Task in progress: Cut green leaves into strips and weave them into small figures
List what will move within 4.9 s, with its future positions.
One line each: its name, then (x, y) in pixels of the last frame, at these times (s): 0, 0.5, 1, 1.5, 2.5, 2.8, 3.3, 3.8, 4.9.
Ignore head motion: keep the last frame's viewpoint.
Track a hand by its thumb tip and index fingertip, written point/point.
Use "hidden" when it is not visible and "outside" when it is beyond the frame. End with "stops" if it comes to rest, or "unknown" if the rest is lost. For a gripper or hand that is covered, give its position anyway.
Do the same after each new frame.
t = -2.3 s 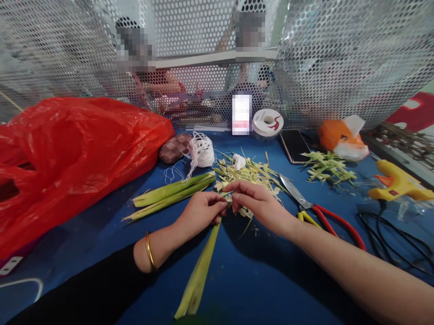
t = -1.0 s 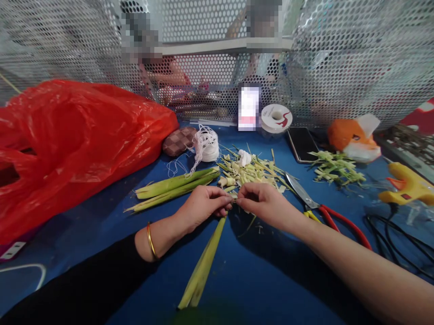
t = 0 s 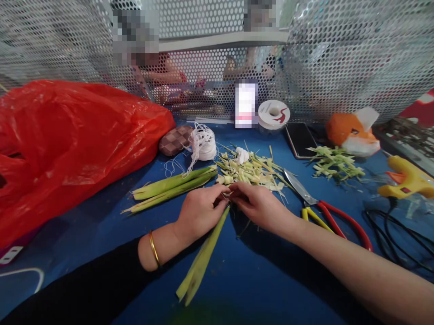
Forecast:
pale green leaf bundle tied with thread: (207, 248) (186, 253) (189, 250) (200, 229) (197, 227) (197, 228) (197, 238) stops
left hand: (227, 201)/(232, 195) (229, 200)/(235, 193) (227, 198)/(232, 195) (224, 195)/(227, 192) (216, 190)/(221, 193) (219, 187)/(214, 196) (225, 190)/(220, 202) (225, 191)/(219, 202) (226, 204)/(226, 206)
right hand: (235, 198)/(227, 195) (235, 201)/(226, 190) (235, 195)/(229, 193) (240, 192)/(235, 200) (233, 203)/(238, 212) (230, 198)/(232, 208) (229, 204)/(234, 213) (230, 205)/(233, 213) (235, 191)/(225, 190)

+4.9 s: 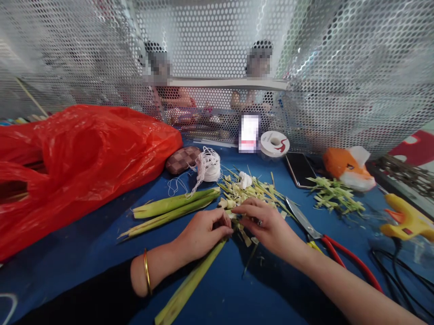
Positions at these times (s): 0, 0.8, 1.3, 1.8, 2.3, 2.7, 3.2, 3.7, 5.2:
pale green leaf bundle tied with thread: (200, 270) (203, 271) (204, 269) (199, 271) (182, 282) (197, 266) (197, 266) (199, 262) (199, 260)
left hand: (230, 231)/(230, 233) (232, 225)/(228, 225) (231, 232)/(229, 228) (222, 226)/(228, 228) (226, 222)/(226, 226) (229, 222)/(231, 224) (229, 222)/(229, 224) (225, 222)/(228, 227) (225, 217)/(223, 221)
right hand: (240, 218)/(230, 216) (238, 230)/(239, 237) (241, 228)/(236, 230) (237, 224)/(231, 225) (235, 223)/(228, 223) (236, 221)/(228, 218) (243, 217)/(236, 213) (239, 221)/(237, 228) (231, 228)/(237, 237)

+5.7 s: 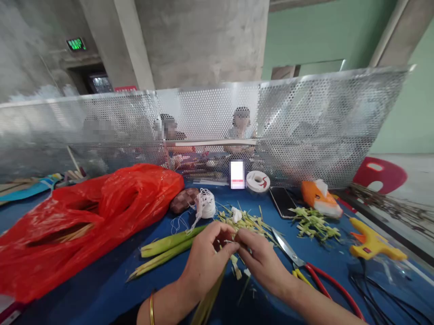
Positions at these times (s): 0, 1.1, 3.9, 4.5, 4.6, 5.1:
pale green leaf bundle tied with thread: (213, 291) (219, 212) (208, 251) (208, 250) (205, 252) (219, 208)
scissors with red and yellow handles: (298, 262) (298, 262) (254, 248) (255, 245) (258, 244) (273, 253)
left hand: (237, 243)/(235, 235) (220, 213)/(222, 215) (229, 218)/(225, 212) (229, 219)/(226, 213) (228, 218)/(225, 213) (218, 214)/(219, 214)
right hand: (237, 243)/(242, 255) (261, 230)/(260, 229) (265, 243)/(245, 264) (263, 243)/(243, 267) (266, 243)/(248, 258) (283, 266)/(280, 266)

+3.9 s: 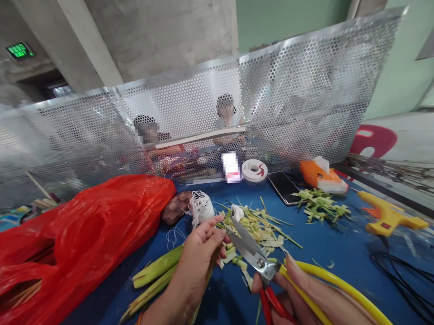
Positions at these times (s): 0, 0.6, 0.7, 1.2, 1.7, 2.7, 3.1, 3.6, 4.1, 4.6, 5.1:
pale green leaf bundle tied with thread: (209, 274) (209, 272) (206, 277) (214, 217) (170, 214) (215, 196) (217, 194) (218, 192) (223, 192) (225, 187) (226, 192)
scissors with red and yellow handles: (267, 268) (267, 264) (271, 262) (286, 252) (280, 266) stops
left hand: (228, 226)/(223, 217) (229, 227)/(224, 218) (227, 226)/(223, 219) (214, 225)/(215, 225) (228, 225)/(240, 217) (231, 210)/(233, 220) (231, 214)/(231, 225) (230, 213)/(228, 225) (236, 214)/(235, 223) (237, 217)/(240, 220) (238, 215)/(237, 224)
right hand: (279, 254)/(258, 286) (277, 258)/(255, 289) (280, 257)/(260, 274) (299, 264)/(295, 264) (240, 223)/(240, 232) (235, 228)/(237, 235) (236, 231)/(240, 239) (234, 232)/(239, 239) (234, 229)/(240, 236) (237, 220)/(242, 230) (236, 220)/(242, 231)

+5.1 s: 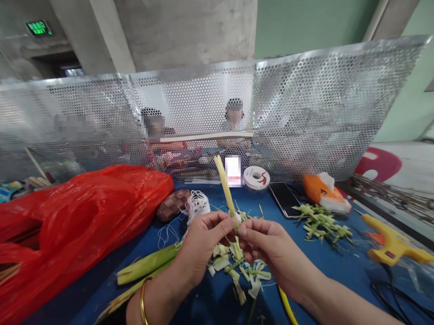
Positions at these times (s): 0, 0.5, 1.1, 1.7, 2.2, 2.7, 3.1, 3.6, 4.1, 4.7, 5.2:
pale green leaf bundle tied with thread: (229, 196) (227, 198) (232, 204) (244, 211) (238, 207) (238, 207) (236, 205) (242, 205) (242, 205) (244, 200) (232, 199)
left hand: (240, 221)/(237, 231) (241, 221)/(234, 229) (245, 226)/(234, 232) (247, 226)/(242, 239) (246, 226)/(241, 234) (245, 229)/(241, 237) (243, 230)/(243, 238) (246, 235)/(245, 237) (247, 240)/(245, 241) (250, 232)/(244, 237) (237, 224)/(238, 231)
right hand: (238, 227)/(241, 240) (235, 229)/(241, 239) (234, 230)/(240, 238) (241, 232)/(246, 243) (243, 231)/(247, 236) (240, 228)/(246, 238) (238, 225)/(247, 239) (238, 222)/(247, 236) (241, 222)/(245, 231) (239, 223)/(247, 232) (237, 232)/(238, 235)

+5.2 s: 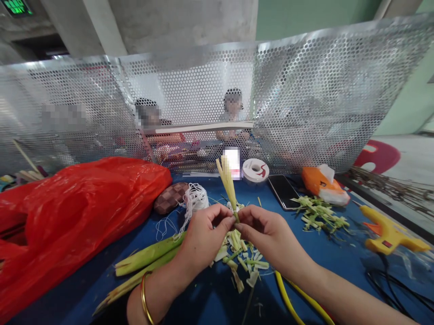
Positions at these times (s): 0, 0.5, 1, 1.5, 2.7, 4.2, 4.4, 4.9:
pale green leaf bundle tied with thread: (231, 191) (232, 195) (235, 193) (243, 187) (221, 192) (222, 194) (221, 194) (219, 194)
left hand: (235, 217)/(236, 223) (238, 222)/(236, 228) (241, 223)/(242, 232) (249, 226)/(242, 231) (236, 211)/(232, 214) (239, 214)/(237, 216) (237, 212)/(235, 215) (235, 211)/(234, 214)
right hand: (235, 224)/(236, 227) (243, 223)/(237, 229) (237, 215)/(241, 223) (240, 214)/(247, 224) (230, 232)/(234, 231) (237, 225)/(247, 242) (237, 223)/(246, 241) (237, 221)/(243, 239)

